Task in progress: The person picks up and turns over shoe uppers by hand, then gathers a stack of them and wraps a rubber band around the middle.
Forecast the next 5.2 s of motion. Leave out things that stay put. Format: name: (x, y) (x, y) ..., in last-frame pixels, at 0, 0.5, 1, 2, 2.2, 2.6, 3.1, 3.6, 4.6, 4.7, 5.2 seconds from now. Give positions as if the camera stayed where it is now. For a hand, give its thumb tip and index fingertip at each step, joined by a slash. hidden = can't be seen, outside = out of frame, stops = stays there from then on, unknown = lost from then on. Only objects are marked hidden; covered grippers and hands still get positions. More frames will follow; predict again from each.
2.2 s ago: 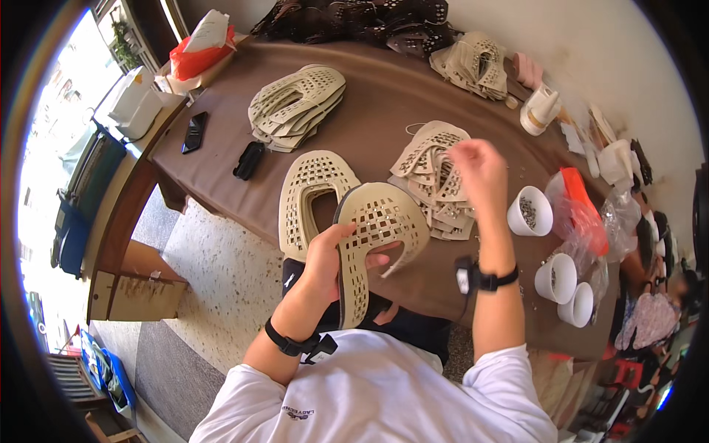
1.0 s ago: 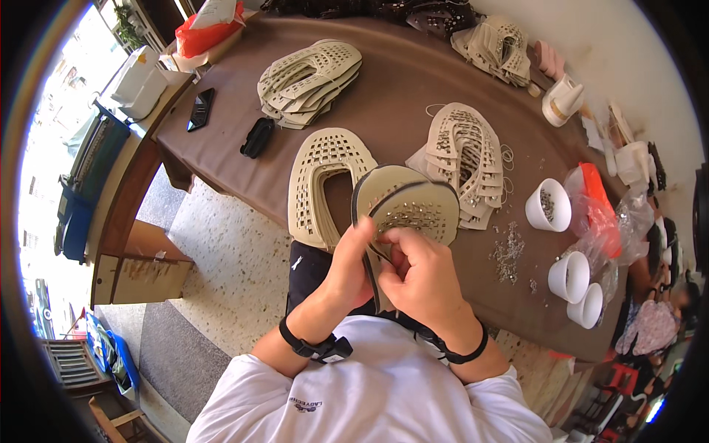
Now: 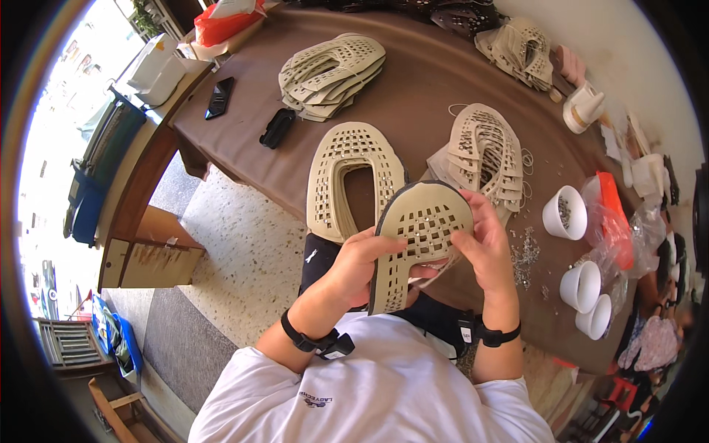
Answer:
beige perforated shoe upper: (422, 231) (375, 206) (354, 155) (368, 146) stops
pair of beige studded shoe uppers: (486, 134) (486, 134) (486, 134) (486, 134) (486, 134) (486, 134) (485, 136) (497, 136) (519, 313) (516, 311) (442, 206)
left hand: (401, 238)/(421, 222) (325, 240)/(370, 237) (312, 181)/(311, 181) (358, 205)/(305, 160) (355, 212)/(312, 157) (344, 210)/(311, 153) (358, 199)/(304, 157) (389, 227)/(366, 165) (467, 307)/(509, 252) (472, 310)/(513, 260) (469, 230)/(471, 214)
right hand: (450, 230)/(457, 197) (407, 217)/(399, 198) (385, 167)/(399, 147) (386, 192)/(402, 140) (390, 200)/(403, 146) (387, 194)/(399, 146) (497, 162)/(516, 153) (532, 159)/(530, 156) (543, 296)/(524, 285) (537, 299)/(517, 289) (562, 248)/(503, 202)

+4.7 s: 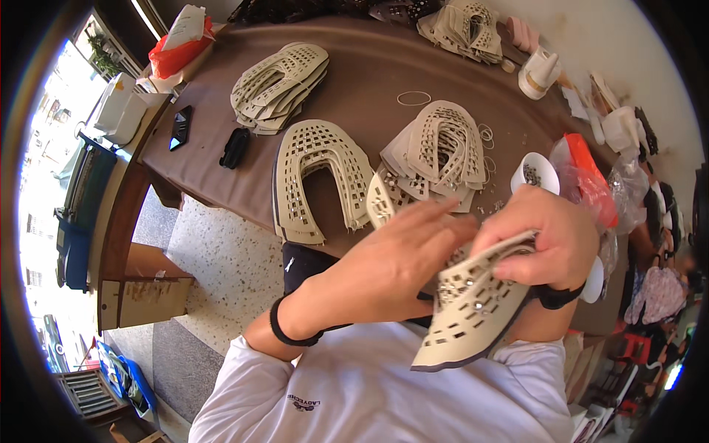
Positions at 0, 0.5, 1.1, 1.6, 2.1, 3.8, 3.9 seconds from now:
pair of beige studded shoe uppers: (474, 290) (385, 195) (406, 210) (413, 209) (427, 300) (420, 247) (419, 247)
left hand: (439, 294)/(470, 237) (420, 214)/(422, 198) (361, 196)/(407, 179) (378, 209)/(421, 184) (380, 246)/(401, 245) (395, 282)/(420, 259) (396, 282)/(418, 261)
right hand: (498, 274)/(475, 266) (520, 216)/(452, 180) (446, 222)/(448, 214) (465, 219)/(469, 204) (454, 286)/(458, 270) (457, 223)/(451, 214) (455, 223)/(450, 213)

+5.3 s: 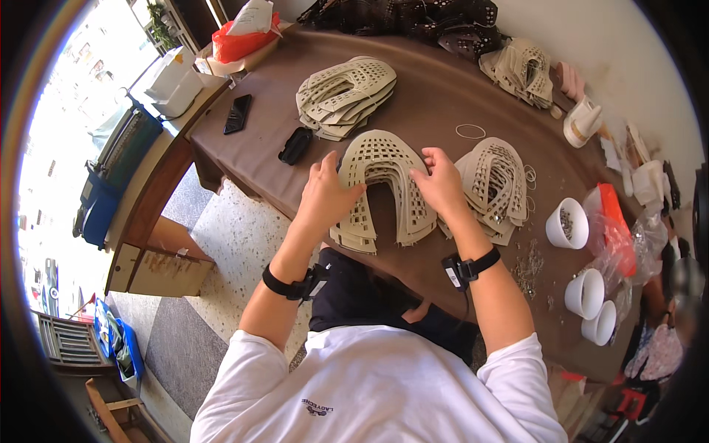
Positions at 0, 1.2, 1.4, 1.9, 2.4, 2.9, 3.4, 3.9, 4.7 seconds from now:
pair of beige studded shoe uppers: (495, 165) (494, 169) (494, 168) (504, 167) (503, 208) (484, 248) (478, 251) (475, 251) (478, 261)
left hand: (360, 190)/(330, 154) (380, 209)/(342, 154) (413, 237)/(392, 179) (455, 262)/(452, 212) (490, 237)/(488, 199) (451, 254)/(488, 251) (438, 260)/(478, 258) (442, 262)/(477, 260) (455, 282)/(481, 270)
right hand: (409, 172)/(424, 153) (506, 191)/(520, 194) (505, 185)/(510, 190) (524, 184)/(535, 182) (486, 261)/(491, 247) (507, 242)/(521, 229) (511, 231)/(512, 232) (514, 240)/(517, 238) (506, 227)/(508, 226)

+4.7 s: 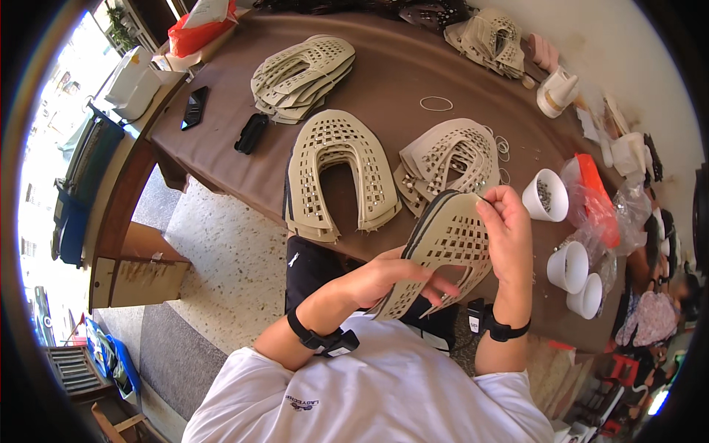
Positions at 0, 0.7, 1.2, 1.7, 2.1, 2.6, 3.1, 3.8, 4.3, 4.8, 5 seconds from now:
pair of beige studded shoe uppers: (450, 240) (355, 178) (336, 138) stops
pair of beige studded shoe uppers: (460, 146) (460, 146) (460, 146) (460, 146) (460, 146) (463, 146) (465, 143) (463, 142) (535, 126) (438, 217) (455, 237)
left hand: (426, 266)/(455, 249) (303, 191)/(346, 195) (301, 147)/(305, 134) (326, 182)/(281, 143) (320, 186)/(270, 138) (411, 257)/(406, 206) (413, 266)/(413, 224) (417, 268)/(416, 228) (430, 258)/(421, 198) (427, 240)/(444, 241) (433, 250)/(453, 255)
right hand: (479, 202)/(482, 200) (400, 208)/(394, 189) (367, 146)/(369, 133) (354, 173)/(385, 131) (453, 152)/(485, 138) (474, 160)/(502, 148) (479, 156)/(503, 138) (489, 152)/(495, 148) (540, 129)/(541, 126) (439, 272)/(453, 244) (480, 231)/(498, 203)

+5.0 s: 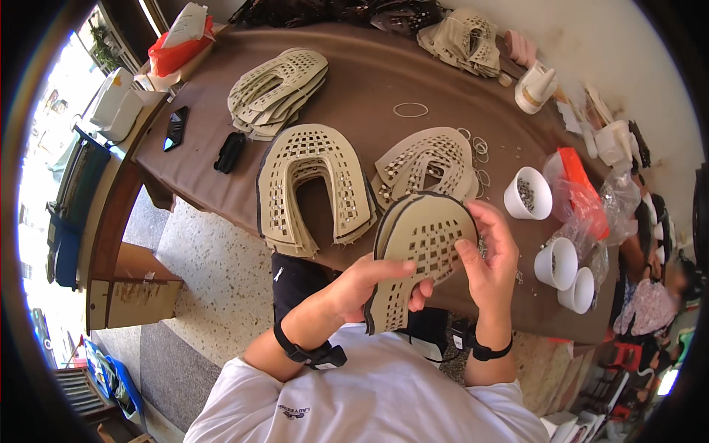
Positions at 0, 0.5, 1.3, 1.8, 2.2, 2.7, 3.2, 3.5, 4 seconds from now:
pair of beige studded shoe uppers: (425, 247) (401, 290) (293, 200) (296, 161) (295, 158) (304, 152) stops
pair of beige studded shoe uppers: (436, 155) (436, 155) (436, 155) (436, 155) (436, 155) (436, 155) (436, 155) (440, 155) (501, 120)
left hand: (406, 260)/(430, 262) (379, 317)/(402, 327) (288, 235)/(294, 208) (288, 177)/(262, 146) (292, 178)/(256, 150) (301, 193)/(254, 156) (302, 224)/(263, 171) (313, 228)/(280, 181) (286, 207)/(254, 177)
right hand: (456, 237)/(473, 207) (427, 258)/(435, 242) (364, 202)/(363, 177) (338, 148)/(356, 124) (338, 154)/(354, 133) (321, 194)/(347, 134) (452, 169)/(474, 169) (457, 162)/(469, 159) (515, 131)/(515, 113)

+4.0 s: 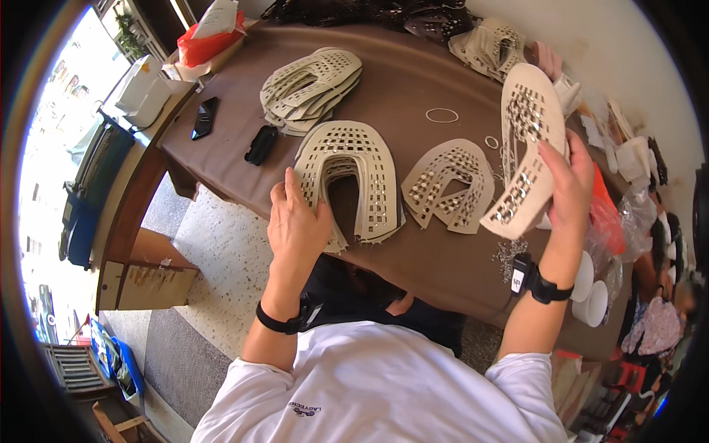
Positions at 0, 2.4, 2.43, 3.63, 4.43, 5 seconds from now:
pair of beige studded shoe uppers: (530, 131) (347, 181) (344, 168) (344, 153) stops
left hand: (317, 202)/(286, 171) (313, 219)/(317, 188) (312, 203)/(312, 171) (337, 188)/(290, 157) (334, 189)/(278, 156) (324, 187)/(272, 151)
right hand: (542, 142)/(542, 125) (391, 212)/(392, 188) (390, 200)/(393, 175) (355, 183)/(383, 125) (355, 193)/(390, 143) (348, 197)/(389, 153)

